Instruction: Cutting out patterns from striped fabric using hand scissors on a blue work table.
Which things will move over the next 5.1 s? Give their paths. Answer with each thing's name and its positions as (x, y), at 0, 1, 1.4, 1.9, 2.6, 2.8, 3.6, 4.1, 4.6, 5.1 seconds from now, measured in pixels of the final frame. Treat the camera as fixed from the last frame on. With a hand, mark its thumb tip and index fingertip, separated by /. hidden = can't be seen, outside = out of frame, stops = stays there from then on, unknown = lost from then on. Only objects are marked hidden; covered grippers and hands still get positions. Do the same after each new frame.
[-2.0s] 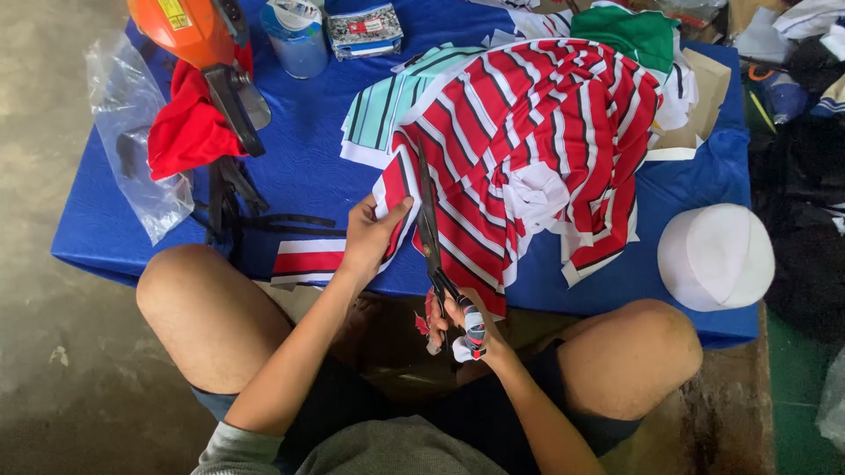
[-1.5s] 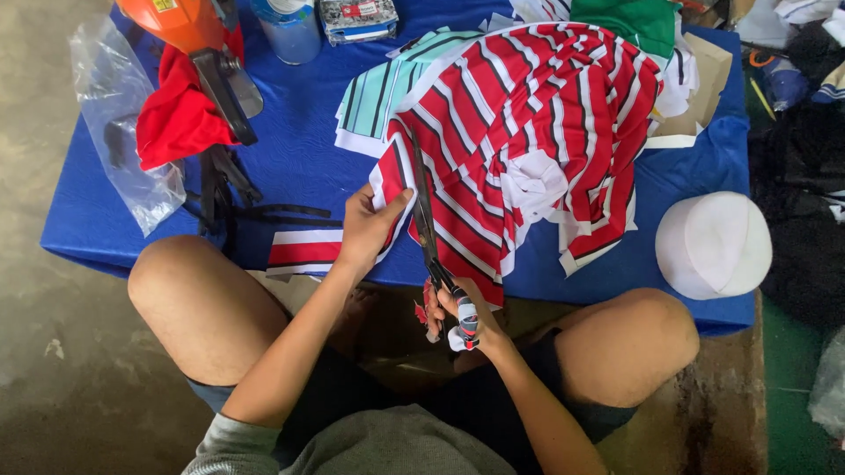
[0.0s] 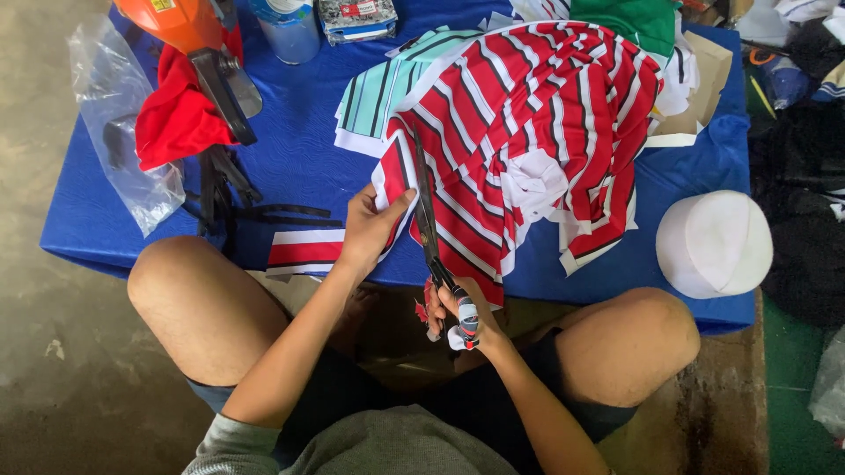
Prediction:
left hand: (420, 187)/(409, 186) (421, 186)/(409, 182) (400, 167)/(402, 181) (390, 162)/(389, 174) (408, 185)/(387, 151) (407, 185)/(383, 148) (405, 189)/(384, 154) (401, 187)/(380, 154) (407, 186)/(385, 151) (408, 186)/(386, 148)
right hand: (439, 284)/(434, 301) (431, 289)/(434, 306) (429, 288)/(431, 306) (428, 299)/(429, 308) (438, 293)/(431, 305) (442, 289)/(439, 304) (436, 289)/(437, 307) (433, 289)/(438, 310) (430, 287)/(443, 313) (426, 288)/(441, 313)

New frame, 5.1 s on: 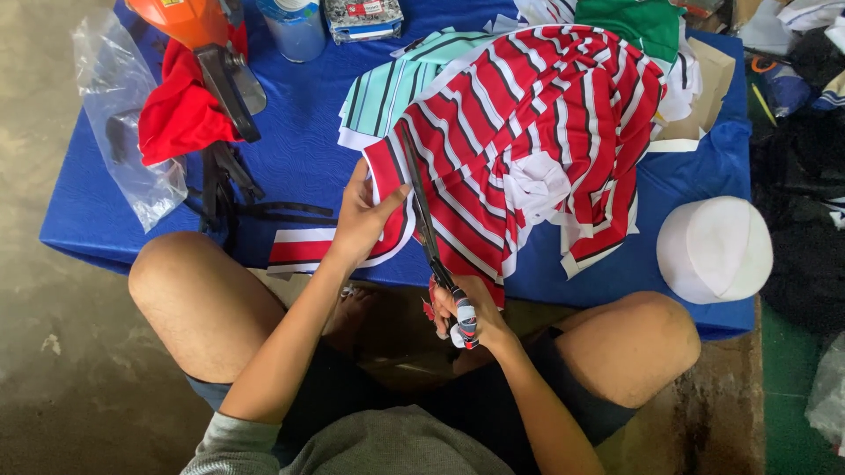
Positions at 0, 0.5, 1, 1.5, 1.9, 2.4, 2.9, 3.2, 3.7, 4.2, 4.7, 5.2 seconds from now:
large scissors with cloth-wrapped handles: (430, 248) (432, 248) (434, 247) (433, 247) (433, 248) (433, 248) (435, 252) (476, 241) (484, 260) (503, 169) (540, 159) (512, 159)
left hand: (412, 187)/(390, 148) (410, 187)/(390, 148) (414, 188)/(394, 152) (410, 191)/(391, 154) (409, 190)/(392, 155) (412, 192)/(389, 151) (341, 171)/(310, 142) (423, 223)/(426, 207) (289, 169)/(276, 143) (489, 349)/(506, 310) (410, 205)/(399, 188) (384, 142)/(368, 121)
right hand: (428, 288)/(442, 313) (431, 291)/(442, 310) (437, 293)/(436, 306) (438, 290)/(440, 306) (434, 291)/(442, 314) (434, 295)/(448, 312) (448, 287)/(446, 308) (525, 271)/(484, 300) (539, 310)/(508, 326) (463, 203)/(473, 211) (509, 186)/(513, 197) (483, 197)/(485, 204)

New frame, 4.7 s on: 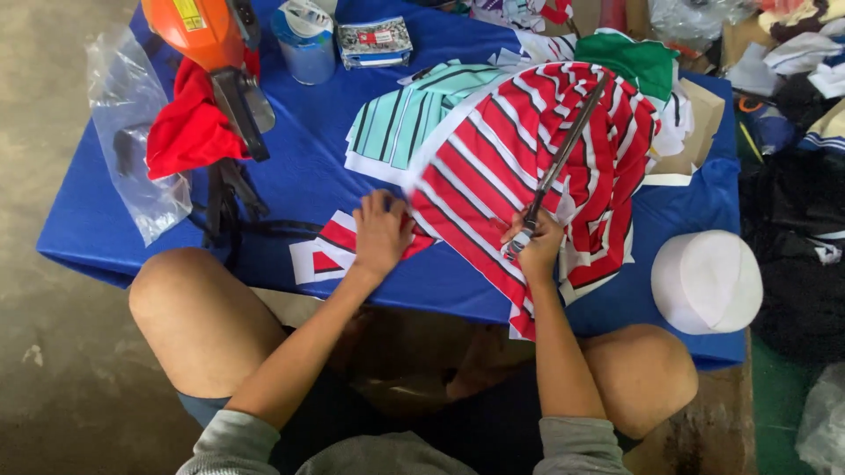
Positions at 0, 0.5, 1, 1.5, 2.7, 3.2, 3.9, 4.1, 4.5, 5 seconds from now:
large scissors with cloth-wrapped handles: (543, 189) (515, 187) (524, 188) (475, 244) (440, 306) (431, 301) (431, 293) stops
left hand: (413, 227)/(403, 210) (392, 166)/(377, 145) (346, 161)/(333, 129) (382, 228)/(372, 226) (381, 207)/(359, 199) (397, 221)/(356, 203) stops
right hand: (512, 212)/(515, 224) (485, 222)/(487, 229) (496, 222)/(498, 232) (481, 258)/(478, 289) (450, 336)/(472, 370) (429, 331)/(445, 353) (430, 326)/(444, 343) (431, 327)/(445, 343) (432, 321)/(443, 339) (430, 319)/(443, 338)

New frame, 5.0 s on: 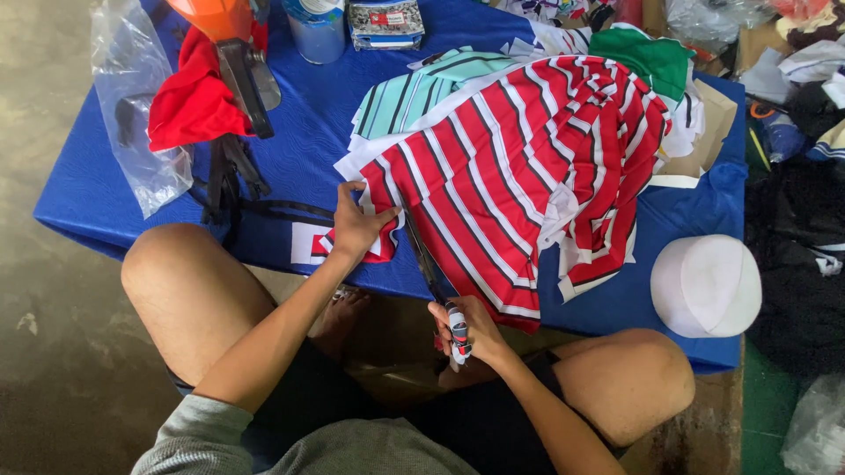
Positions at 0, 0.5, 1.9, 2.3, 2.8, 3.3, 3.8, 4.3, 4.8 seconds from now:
large scissors with cloth-wrapped handles: (430, 280) (429, 280) (434, 258) (434, 257) (432, 255) (437, 253) stops
left hand: (397, 207)/(364, 182) (397, 207)/(365, 182) (402, 179)/(376, 181) (403, 180)/(375, 176) (403, 187)/(379, 163) (426, 205)/(401, 187) (417, 206)/(398, 187) (424, 203)/(397, 187) (427, 201)/(400, 185)
right hand: (428, 307)/(439, 327) (425, 308)/(439, 327) (435, 305)/(441, 314) (445, 296)/(441, 315) (444, 296)/(434, 312) (447, 289)/(436, 304) (447, 290)/(437, 305) (440, 294)/(435, 309) (437, 312)/(438, 309)

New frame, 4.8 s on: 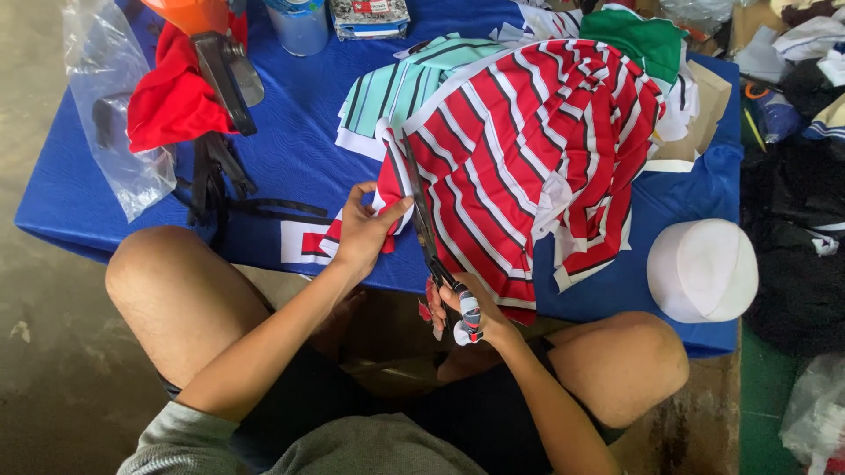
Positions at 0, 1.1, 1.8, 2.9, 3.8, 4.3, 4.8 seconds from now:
left hand: (416, 197)/(388, 181) (415, 199)/(390, 183) (410, 161)/(412, 176) (399, 187)/(391, 160) (408, 180)/(405, 164) (405, 186)/(402, 162) (404, 186)/(401, 163)
right hand: (431, 309)/(432, 305) (437, 287)/(436, 304) (429, 294)/(441, 317) (446, 295)/(432, 307) stops

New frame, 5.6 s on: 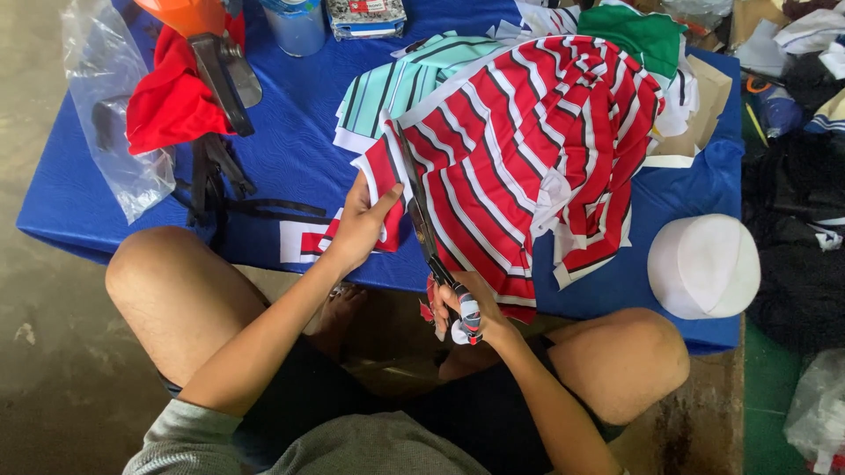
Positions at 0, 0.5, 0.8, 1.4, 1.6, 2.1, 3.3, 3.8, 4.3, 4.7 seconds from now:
left hand: (399, 186)/(394, 158) (397, 185)/(385, 144) (415, 212)/(401, 158) (402, 176)/(401, 174) (411, 181)/(406, 179) (409, 174)/(403, 168) stops

